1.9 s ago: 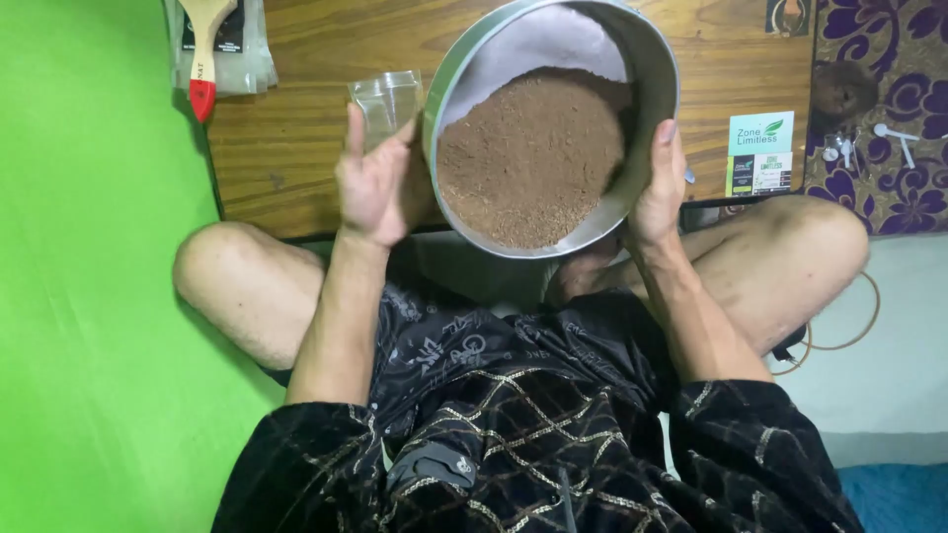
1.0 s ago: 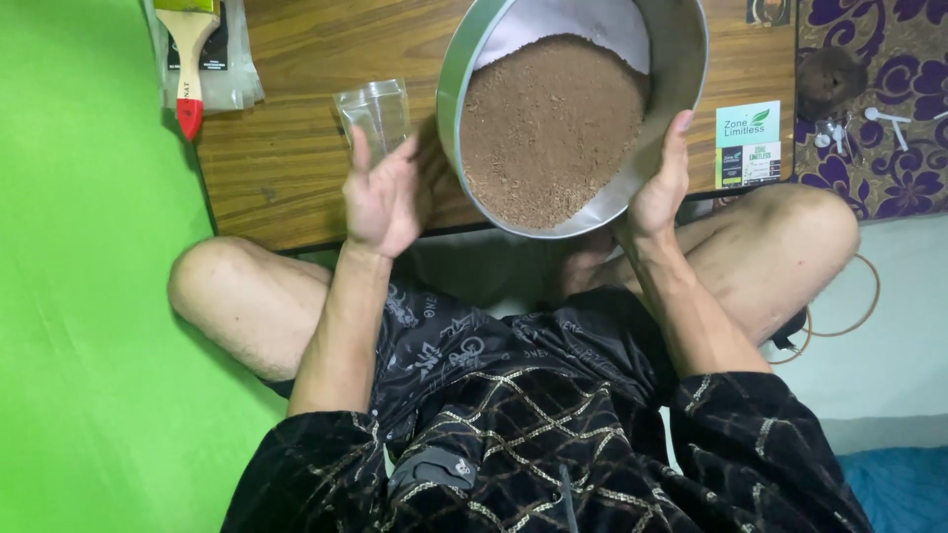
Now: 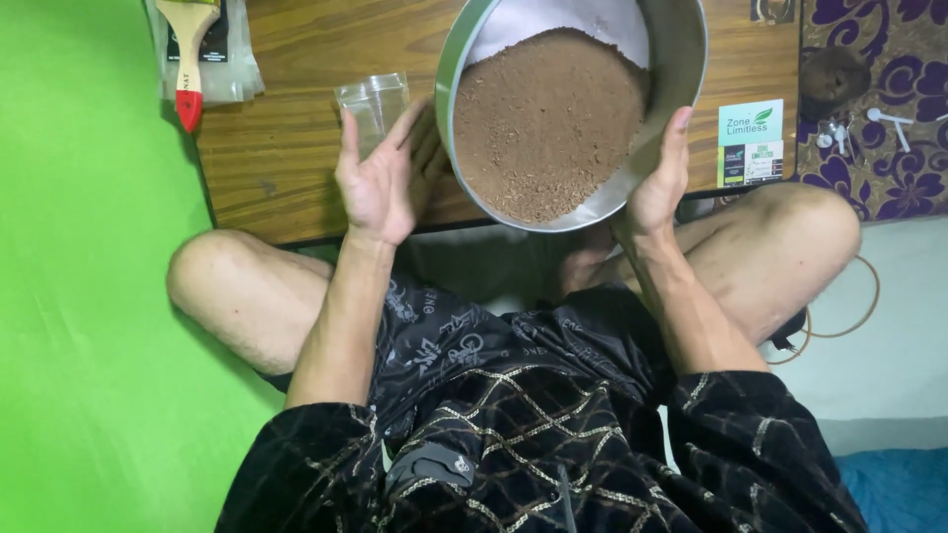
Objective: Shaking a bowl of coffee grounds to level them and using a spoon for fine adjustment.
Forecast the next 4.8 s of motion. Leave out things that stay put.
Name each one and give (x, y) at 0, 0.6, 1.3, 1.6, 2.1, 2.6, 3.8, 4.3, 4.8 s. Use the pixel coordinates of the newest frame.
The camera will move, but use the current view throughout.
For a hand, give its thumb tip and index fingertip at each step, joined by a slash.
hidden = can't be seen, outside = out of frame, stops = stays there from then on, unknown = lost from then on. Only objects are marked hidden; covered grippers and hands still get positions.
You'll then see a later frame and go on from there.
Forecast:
round metal sieve bowl with coffee grounds: (572, 93) (569, 93) (568, 95) (568, 92) (563, 93) (550, 86) (534, 117) (538, 107) (539, 116)
left hand: (341, 119)/(432, 97) (355, 135)/(453, 126) (379, 134)/(485, 145) (368, 132)/(462, 124) (361, 132)/(470, 127) (463, 192)/(457, 138) (307, 125)/(433, 113) (327, 108)/(414, 82) (330, 114)/(408, 95)
right hand: (687, 121)/(657, 86) (687, 120)/(682, 79) (685, 127)/(678, 84) (687, 124)/(685, 86) (684, 129)/(676, 90) (662, 121)/(665, 90) (648, 113)/(617, 106) (651, 115)/(632, 91) (662, 112)/(625, 102)

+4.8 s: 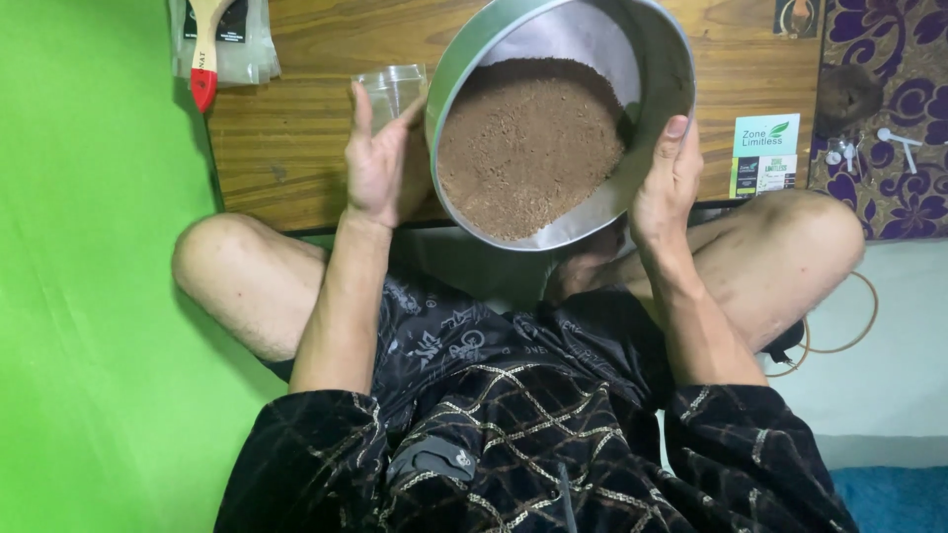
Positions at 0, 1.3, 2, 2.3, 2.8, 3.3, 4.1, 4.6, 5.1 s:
round metal sieve bowl with coffee grounds: (560, 116) (576, 98) (571, 97) (573, 94) (572, 98) (573, 95) (568, 98) (578, 86) (579, 81)
left hand: (350, 98)/(428, 86) (345, 120)/(460, 108) (347, 101)/(445, 77) (352, 101)/(453, 87) (341, 97)/(434, 90) (347, 110)/(464, 95) (348, 110)/(461, 101) (352, 112)/(451, 100) (346, 111)/(434, 95)
right hand: (687, 121)/(647, 108) (692, 121)/(666, 91) (687, 124)/(668, 91) (695, 120)/(666, 94) (694, 126)/(664, 98) (688, 126)/(669, 95) (679, 117)/(664, 88) (687, 111)/(676, 85) (683, 123)/(673, 95)

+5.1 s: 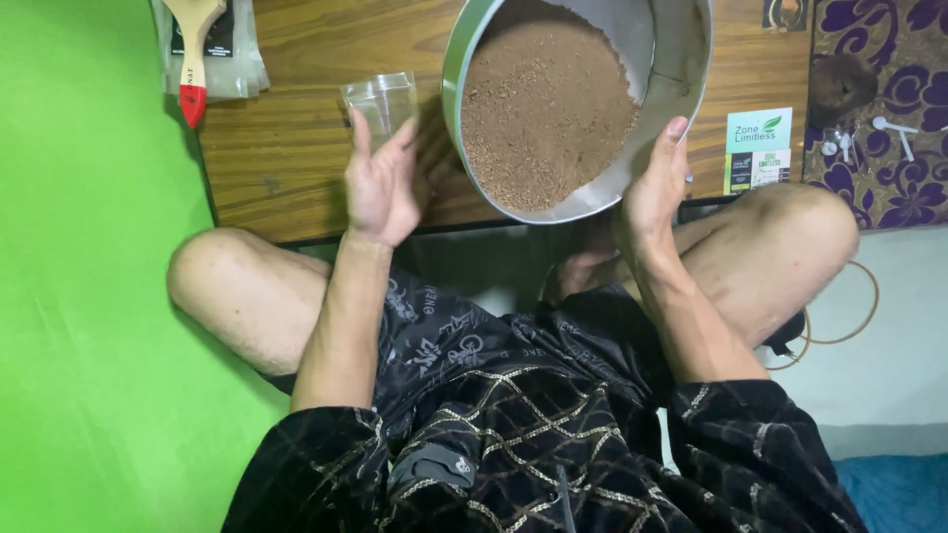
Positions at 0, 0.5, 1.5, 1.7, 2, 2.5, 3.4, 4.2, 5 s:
round metal sieve bowl with coffee grounds: (576, 86) (573, 86) (576, 91) (580, 86) (580, 83) (576, 85) (545, 122) (531, 119) (531, 120)
small metal spoon: (688, 175) (688, 175) (688, 175) (688, 175) (688, 175) (688, 175) (688, 175) (665, 149) (666, 178)
left hand: (347, 117)/(434, 101) (341, 112)/(426, 99) (369, 116)/(461, 113) (386, 126)/(483, 149) (387, 137)/(479, 138) (380, 135)/(466, 135) (454, 160)/(432, 115) (446, 164)/(425, 127) (452, 163)/(430, 125)
right hand: (679, 125)/(669, 98) (680, 124)/(666, 100) (674, 111)/(674, 100) (668, 100)/(672, 95) (682, 122)/(658, 111) (673, 124)/(661, 111) (635, 145)/(631, 153) (672, 177)/(687, 169) (677, 207)/(681, 206)

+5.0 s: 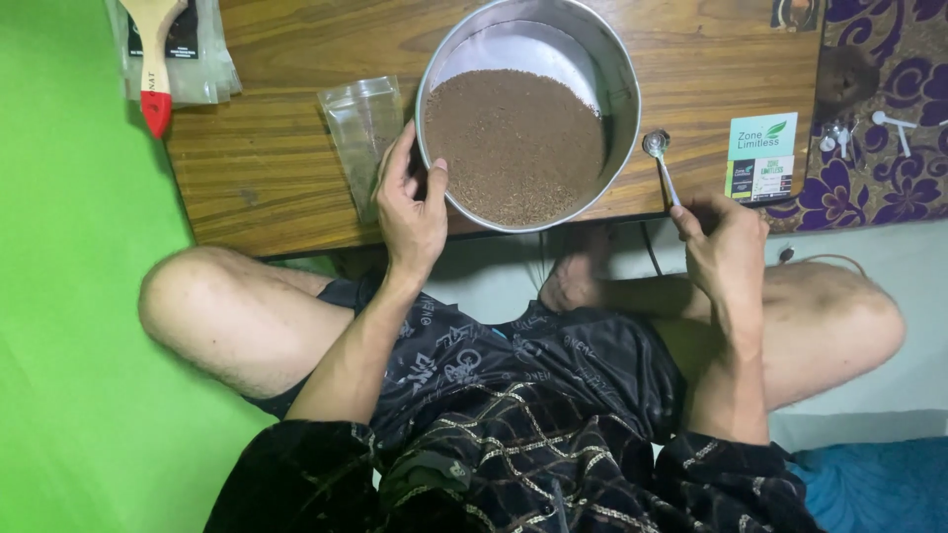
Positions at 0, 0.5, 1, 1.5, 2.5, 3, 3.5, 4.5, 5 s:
small metal spoon: (668, 179) (703, 163) (591, 176) (580, 179) (565, 172) (575, 156) (620, 108) (488, 187) (582, 133)
clear plastic zip pouch: (363, 144) (363, 144) (363, 144) (363, 144) (363, 144) (358, 154) (421, 224) (452, 199) (450, 196)
left hand: (440, 164)/(415, 121) (450, 173)/(426, 125) (443, 172)/(415, 129) (443, 176)/(418, 134) (406, 137)/(313, 98) (408, 150)/(313, 84) (478, 198)/(397, 98) (512, 214)/(471, 91) (486, 228)/(462, 121)
right hand: (677, 211)/(681, 209) (744, 155)/(746, 161) (599, 153)/(610, 160) (587, 163)/(599, 171) (585, 148)/(594, 164) (600, 120)/(608, 139) (664, 45)/(658, 68) (503, 165)/(507, 162) (634, 106)/(625, 108)

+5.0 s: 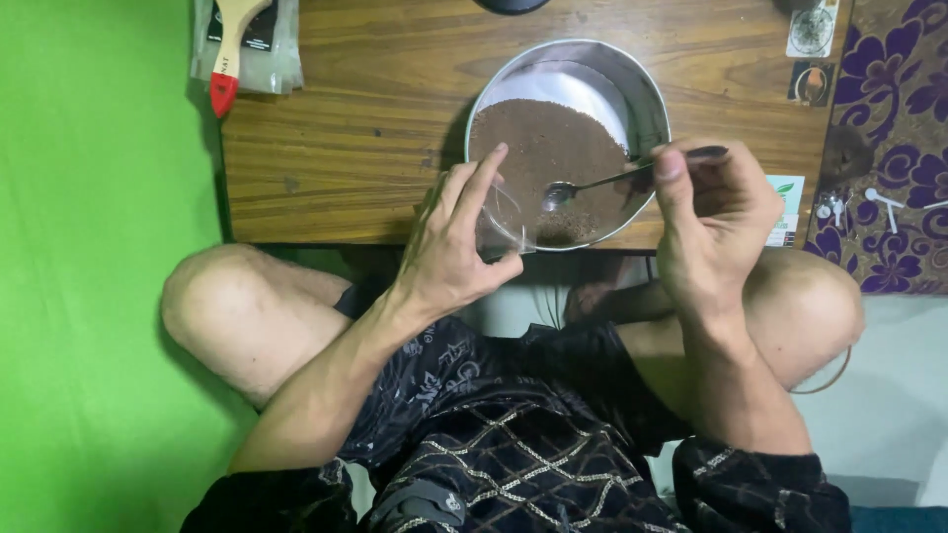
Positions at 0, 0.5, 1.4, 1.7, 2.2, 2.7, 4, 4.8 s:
small metal spoon: (625, 175) (597, 204) (575, 225) (578, 226) (611, 191) (539, 221) (586, 212) (578, 227)
left hand: (509, 248)/(503, 147) (495, 264)/(499, 167) (502, 265)/(509, 165) (502, 265)/(512, 168) (512, 269)/(510, 176) (515, 274)/(511, 174) (502, 265)/(502, 171) (504, 269)/(505, 172)
right hand: (672, 157)/(662, 156) (614, 182)/(617, 191) (580, 208)/(588, 216) (588, 202)/(595, 210) (639, 165)/(636, 174) (554, 221)/(559, 212) (616, 196)/(610, 198) (595, 209)/(592, 215)

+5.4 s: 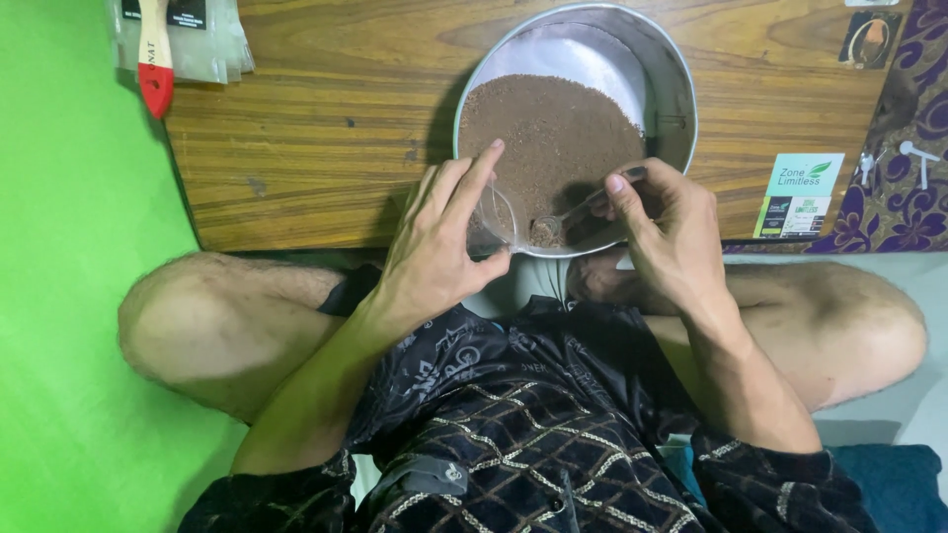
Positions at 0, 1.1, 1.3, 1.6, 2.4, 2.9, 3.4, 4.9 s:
small metal spoon: (584, 204) (576, 208) (640, 185) (644, 206) (619, 220) (609, 229) (597, 236) (561, 254)
clear plastic zip pouch: (492, 222) (505, 221) (502, 220) (502, 223) (499, 246) (494, 247) (501, 247) (506, 235)
left hand: (500, 249)/(502, 142) (508, 251)/(517, 145) (510, 250)/(514, 146) (511, 251)/(513, 153) (521, 261)/(501, 182) (514, 263)/(500, 189) (521, 261)/(510, 190) (527, 248)/(514, 177)
right hand: (611, 179)/(602, 191) (607, 202)/(599, 200) (693, 169)/(670, 162) (686, 192)/(674, 194) (654, 213)/(650, 210) (639, 219)/(635, 218) (631, 220)/(621, 221) (594, 261)/(586, 253)

